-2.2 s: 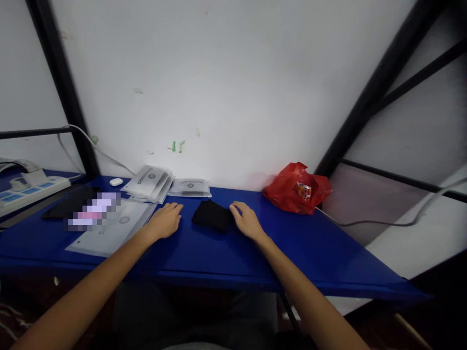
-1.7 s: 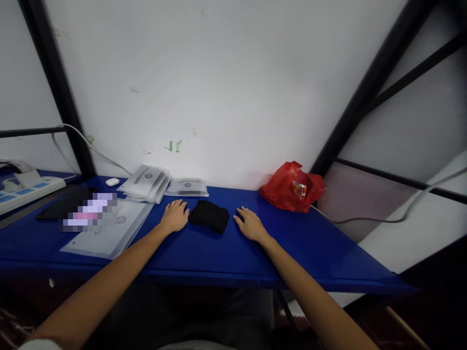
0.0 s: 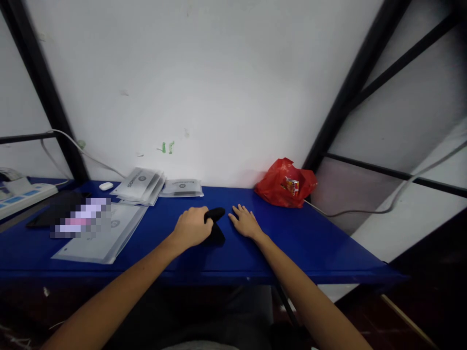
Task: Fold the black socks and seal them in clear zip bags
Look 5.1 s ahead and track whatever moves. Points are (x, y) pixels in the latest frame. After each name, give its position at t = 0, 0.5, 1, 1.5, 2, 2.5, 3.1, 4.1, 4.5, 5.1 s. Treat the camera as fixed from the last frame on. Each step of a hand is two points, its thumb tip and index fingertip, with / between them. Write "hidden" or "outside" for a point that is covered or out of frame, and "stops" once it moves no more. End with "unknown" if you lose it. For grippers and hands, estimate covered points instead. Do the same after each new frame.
black socks: (209, 222) (193, 227) (196, 226) (203, 222) (201, 218) (203, 219) (203, 217) (203, 217) (202, 216) (202, 225)
left hand: (207, 218)/(207, 221) (189, 223)/(183, 219) (184, 221)/(184, 224) (177, 221)/(178, 219) (177, 212)/(177, 208) (176, 212)/(176, 209) (175, 207)/(175, 208) (180, 220)/(179, 215) (178, 220)/(175, 215) (187, 227)/(182, 214)
right hand: (229, 214)/(233, 207) (230, 212)/(231, 207) (208, 238)/(208, 230) (230, 221)/(228, 218) (223, 208)/(221, 202) (224, 209)/(221, 205) (225, 207)/(221, 206) (219, 220)/(218, 212) (223, 217)/(224, 216) (218, 223)/(217, 213)

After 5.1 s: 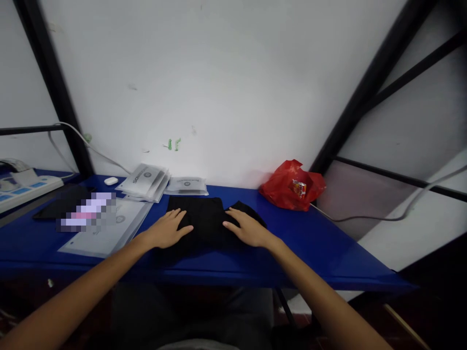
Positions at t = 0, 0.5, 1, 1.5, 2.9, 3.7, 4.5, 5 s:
left hand: (192, 226)/(186, 212) (189, 221)/(183, 208) (199, 239)/(192, 216) (192, 241)/(187, 216) (153, 251)/(175, 238) (167, 230)/(174, 227) (171, 213)/(171, 211) (171, 212)/(171, 208)
right hand: (224, 223)/(222, 213) (222, 224)/(223, 210) (216, 234)/(222, 215) (224, 232)/(225, 216) (249, 244)/(235, 234) (246, 241)/(234, 232) (245, 223)/(237, 222) (245, 222)/(243, 217)

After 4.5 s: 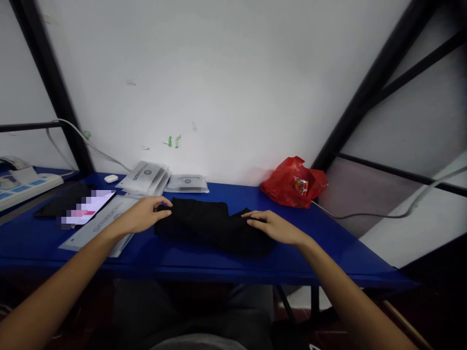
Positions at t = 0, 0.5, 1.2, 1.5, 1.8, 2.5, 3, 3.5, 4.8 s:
left hand: (172, 211)/(172, 208) (172, 210)/(172, 206) (185, 232)/(185, 222) (173, 230)/(183, 221) (168, 227)/(176, 227) (175, 206)/(173, 208) (175, 201)/(174, 199) (185, 211)/(181, 203) (168, 216)/(164, 211)
right hand: (247, 220)/(238, 220) (246, 220)/(244, 214) (243, 224)/(238, 220) (243, 245)/(237, 231) (249, 238)/(239, 232) (248, 217)/(247, 221) (250, 210)/(250, 211) (220, 219)/(220, 209) (255, 206)/(251, 207)

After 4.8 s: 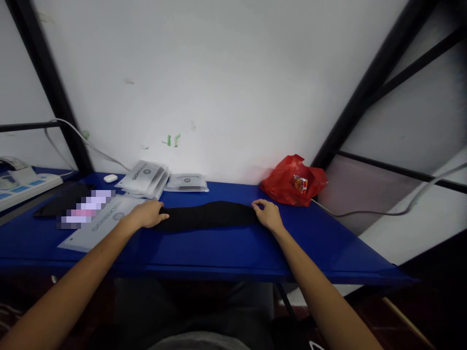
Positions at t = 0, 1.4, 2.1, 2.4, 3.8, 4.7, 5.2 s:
left hand: (168, 215)/(164, 210) (182, 194)/(177, 189) (205, 210)/(206, 205) (205, 211)/(207, 205) (183, 204)/(177, 211) (191, 203)/(195, 200) (209, 215)/(214, 213)
right hand: (254, 204)/(251, 205) (230, 217)/(228, 207) (230, 217)/(229, 208) (231, 216)/(229, 207) (200, 225)/(198, 215) (238, 215)/(239, 206) (237, 215)/(238, 206)

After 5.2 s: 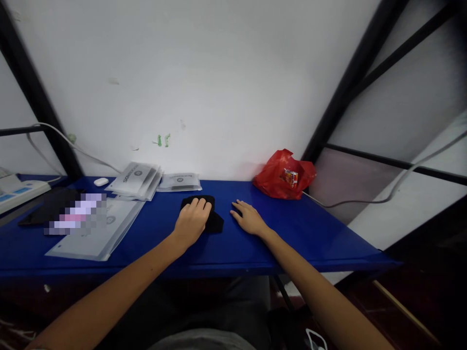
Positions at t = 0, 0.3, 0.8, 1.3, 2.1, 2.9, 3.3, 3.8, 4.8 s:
black socks: (205, 214) (204, 213) (205, 215) (199, 216) (197, 215) (180, 216) stops
clear zip bag with printed logo: (99, 227) (99, 227) (99, 227) (99, 227) (99, 227) (96, 227) (92, 229) (165, 222) (190, 207)
left hand: (201, 213)/(207, 211) (217, 219)/(218, 215) (197, 205)/(199, 196) (195, 213)/(197, 204) (194, 212)/(195, 205) (142, 216)/(142, 214) (127, 217)/(131, 222) (183, 232)/(187, 236) (177, 212)/(178, 214)
right hand: (231, 211)/(232, 203) (230, 211)/(231, 203) (218, 206)/(213, 197) (206, 221)/(201, 211) (207, 221)/(203, 210) (185, 217)/(182, 207) (177, 216)/(175, 207) (214, 214)/(212, 206) (221, 210)/(216, 207)

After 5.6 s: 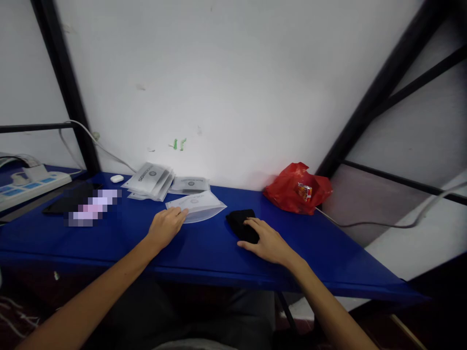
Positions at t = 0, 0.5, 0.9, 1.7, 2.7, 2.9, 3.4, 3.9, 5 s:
black socks: (243, 225) (241, 224) (238, 220) (245, 211) (216, 221) (210, 225) (206, 229) (204, 222) (205, 217)
clear zip bag with printed logo: (196, 206) (194, 206) (196, 207) (195, 203) (194, 206) (194, 206) (202, 213) (206, 215) (206, 216)
left hand: (184, 214)/(186, 213) (184, 214)/(184, 215) (187, 213)/(185, 215) (181, 208)/(184, 210) (197, 216)/(196, 223) (198, 213)/(199, 220) (208, 219)/(213, 224) (189, 227)/(201, 223) (184, 230)/(198, 225)
right hand: (239, 242)/(242, 224) (251, 239)/(239, 219) (245, 232)/(236, 218) (260, 226)/(243, 203) (229, 229)/(213, 208) (225, 238)/(206, 213) (208, 227)/(200, 222) (209, 225)/(197, 215) (212, 246)/(213, 240)

